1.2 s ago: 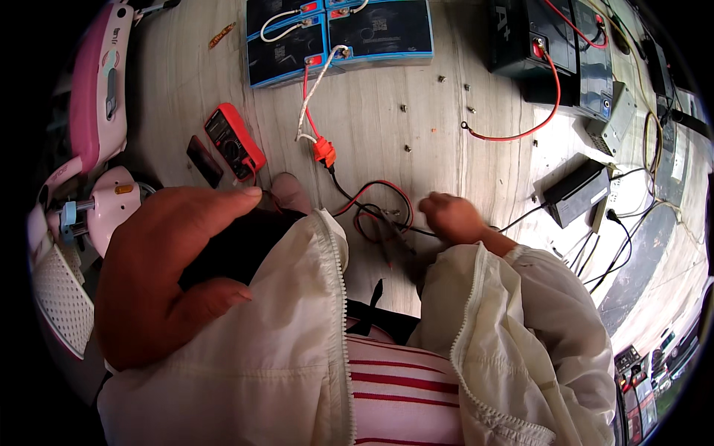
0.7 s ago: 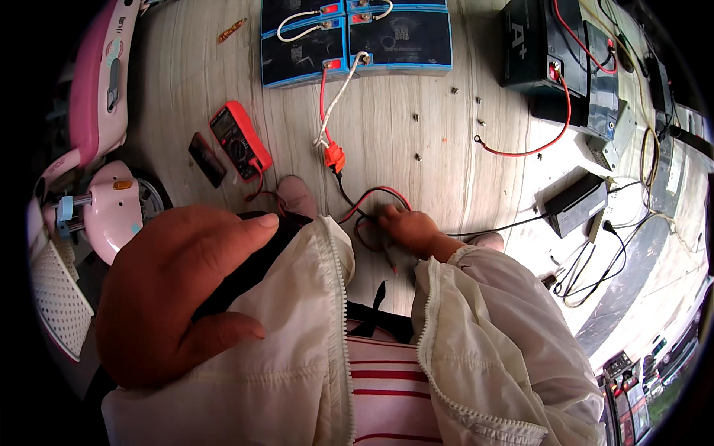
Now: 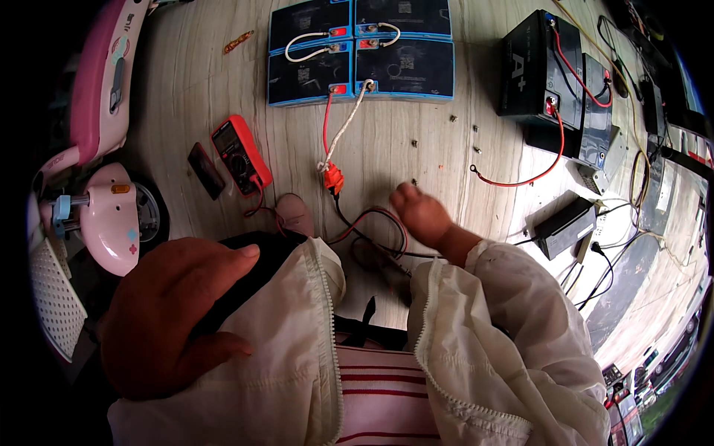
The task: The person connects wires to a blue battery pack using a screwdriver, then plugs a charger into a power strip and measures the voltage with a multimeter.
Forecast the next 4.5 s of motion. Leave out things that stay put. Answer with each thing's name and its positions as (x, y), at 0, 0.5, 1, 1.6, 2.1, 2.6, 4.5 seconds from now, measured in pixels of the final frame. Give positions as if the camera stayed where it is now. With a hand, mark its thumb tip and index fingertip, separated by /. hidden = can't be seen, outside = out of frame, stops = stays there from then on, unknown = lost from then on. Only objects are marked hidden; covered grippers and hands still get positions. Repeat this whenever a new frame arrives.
right hand: (401, 212)/(397, 203) (426, 162)/(422, 152) (453, 143)/(452, 130) (537, 193)/(537, 179) (526, 223)/(527, 214) (526, 230)/(528, 228) (440, 165)/(442, 130)

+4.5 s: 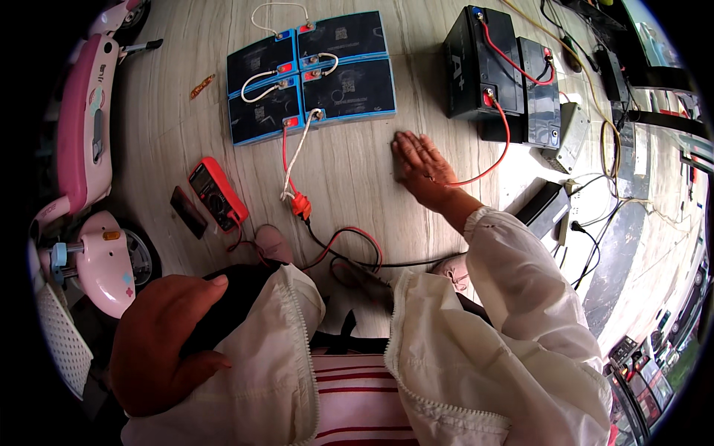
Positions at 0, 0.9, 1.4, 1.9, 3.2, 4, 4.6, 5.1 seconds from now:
short dark screwdriver bit: hidden hidden hidden (525, 266) (525, 266) (521, 263) (543, 255) (528, 267)
left hand: (235, 375)/(212, 290) (244, 384)/(219, 297) (237, 379)/(210, 292) (212, 338)/(203, 258) (219, 311)/(221, 232) (230, 299)/(237, 234) (225, 303)/(241, 236) (238, 333)/(235, 255)
right hand: (399, 176)/(394, 142) (422, 176)/(407, 156) (451, 181)/(434, 164) (481, 257)/(482, 252) (496, 288)/(518, 277) (513, 259)/(519, 260) (531, 246)/(533, 250) (637, 260)/(634, 254)

